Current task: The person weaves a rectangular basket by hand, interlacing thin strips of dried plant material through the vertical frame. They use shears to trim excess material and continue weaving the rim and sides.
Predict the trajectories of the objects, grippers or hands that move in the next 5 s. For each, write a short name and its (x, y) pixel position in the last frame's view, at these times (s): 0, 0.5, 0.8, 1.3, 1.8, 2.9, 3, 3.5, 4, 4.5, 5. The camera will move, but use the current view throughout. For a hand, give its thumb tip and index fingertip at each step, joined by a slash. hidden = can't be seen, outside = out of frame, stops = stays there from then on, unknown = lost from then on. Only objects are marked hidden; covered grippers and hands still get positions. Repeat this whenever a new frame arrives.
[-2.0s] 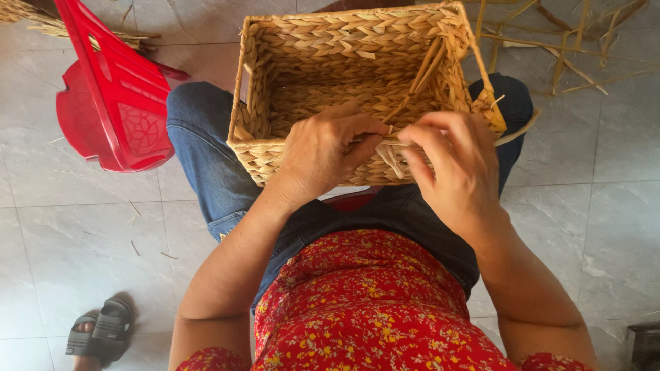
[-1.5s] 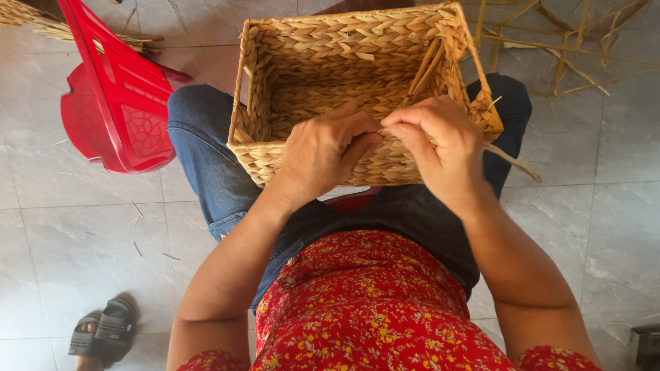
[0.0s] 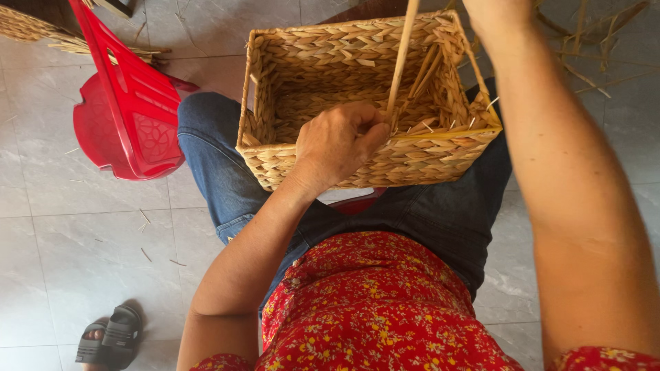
long dried plant weaving strip: (413, 28) (427, 13) (406, 16) (432, 27) (428, 25) (436, 23) (455, 30) (445, 23) (448, 28) (399, 50) (436, 265)
left hand: (386, 127)/(379, 130) (386, 124)/(383, 125) (386, 123)/(381, 126) (390, 145)/(381, 127) (384, 146)/(371, 126) (385, 146)/(374, 128) (386, 146)/(374, 126) (381, 133)/(373, 128) (383, 130)/(375, 126) (388, 136)/(385, 131) (383, 129)/(374, 132)

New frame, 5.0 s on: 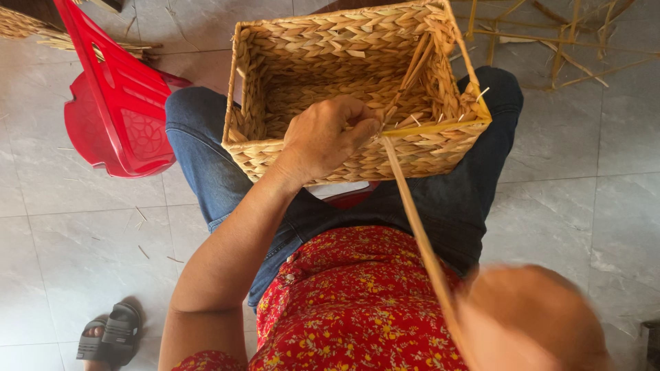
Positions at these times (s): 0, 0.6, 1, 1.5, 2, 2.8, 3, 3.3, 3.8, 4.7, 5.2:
long dried plant weaving strip: (431, 263) (475, 253) (466, 253) (448, 124) (434, 29) (403, 38) (401, 49) (401, 69) (472, 260) (420, 41) hidden
left hand: (378, 124)/(369, 128) (377, 129)/(377, 121) (373, 144)/(386, 128) (386, 138)/(378, 124) (389, 143)/(378, 125) (388, 131)/(381, 117) (390, 124)/(378, 120) (386, 120)/(375, 120) (388, 122)/(371, 125) (389, 134)/(392, 123) (402, 120)/(389, 120)
right hand: (480, 316)/(480, 322) (408, 207)/(406, 187) (401, 205)/(398, 192) unknown

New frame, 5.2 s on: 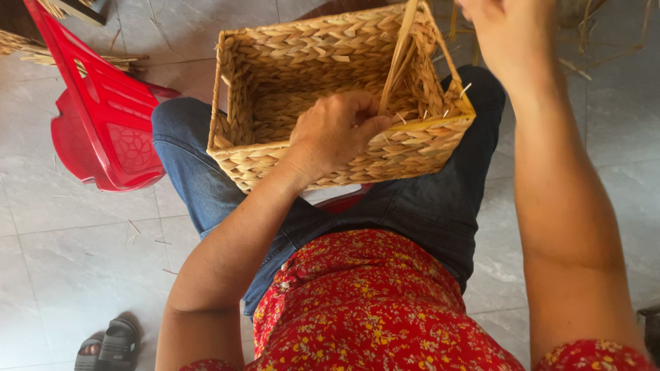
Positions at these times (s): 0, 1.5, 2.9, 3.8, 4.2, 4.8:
long dried plant weaving strip: hidden (422, 37) (402, 44) (398, 53) (385, 67) (381, 77)
left hand: (390, 123)/(378, 123) (386, 138)/(380, 126) (382, 141)/(375, 129) (378, 136)/(375, 129) (379, 131)/(373, 133) (379, 125)/(369, 134)

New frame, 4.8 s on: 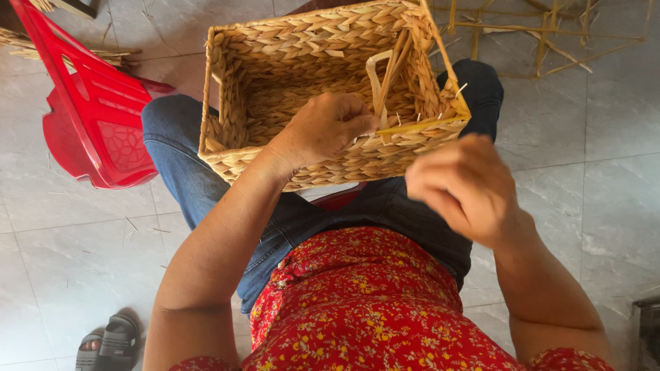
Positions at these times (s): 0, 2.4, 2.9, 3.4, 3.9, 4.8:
long dried plant weaving strip: (377, 72) (425, 26) (411, 41) (396, 73) (383, 80) (531, 112)
left hand: (376, 122)/(365, 131) (387, 137)/(376, 126) (381, 136)/(370, 117) (388, 135)/(382, 119) (388, 122)/(377, 121) (385, 132)/(386, 121)
right hand: (401, 187)/(406, 179) outside/(439, 2) (409, 7)/(399, 33) (382, 72)/(382, 83) (404, 159)/(414, 160) (504, 107)/(486, 111)

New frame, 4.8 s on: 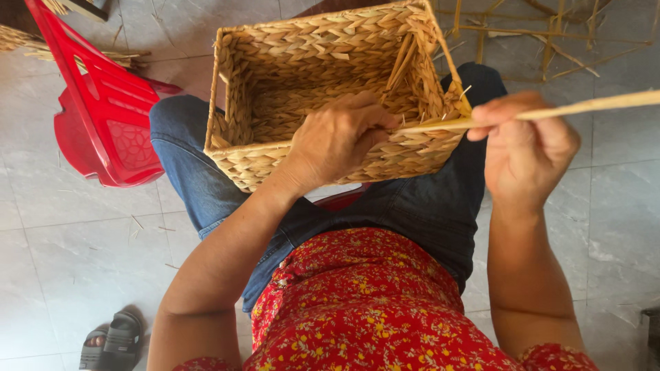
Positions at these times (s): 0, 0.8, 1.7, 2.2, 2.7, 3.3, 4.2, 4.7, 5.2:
long dried plant weaving strip: (531, 114) hidden (402, 54) (395, 88) (503, 183) (493, 185) (542, 143) (388, 33) (411, 39)
left hand: (388, 135)/(388, 125) (392, 132)/(383, 127) (385, 141)/(377, 115) (391, 127)/(384, 127) (391, 124)/(380, 127) (386, 120)/(386, 122) (398, 137)/(403, 129) (390, 123)/(389, 124) (405, 122)/(395, 121)

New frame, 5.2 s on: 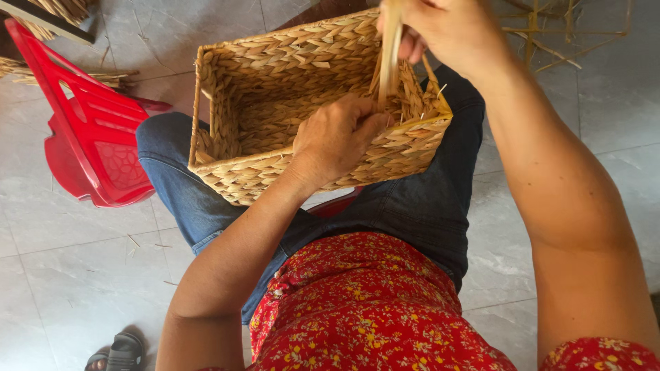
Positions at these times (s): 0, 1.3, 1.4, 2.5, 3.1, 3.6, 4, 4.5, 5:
long dried plant weaving strip: (391, 36) (382, 101) (383, 98) (512, 146) (392, 50) (408, 42) (398, 54) (390, 65) (383, 85)
left hand: (390, 120)/(380, 119) (389, 136)/(378, 115) (387, 131)/(380, 118) (389, 124)/(384, 117) (385, 132)/(381, 125) (391, 133)/(379, 119) (386, 131)/(372, 113) (389, 127)/(379, 114) (390, 121)/(378, 119)
right hand: outside/(388, 23) (385, 87)/(382, 90) (392, 94)/(387, 91) (446, 158)/(440, 155) (392, 18)/(394, 29) (418, 6)/(410, 19) (399, 30)/(388, 44) (386, 57)/(380, 70) (395, 76)/(389, 75)

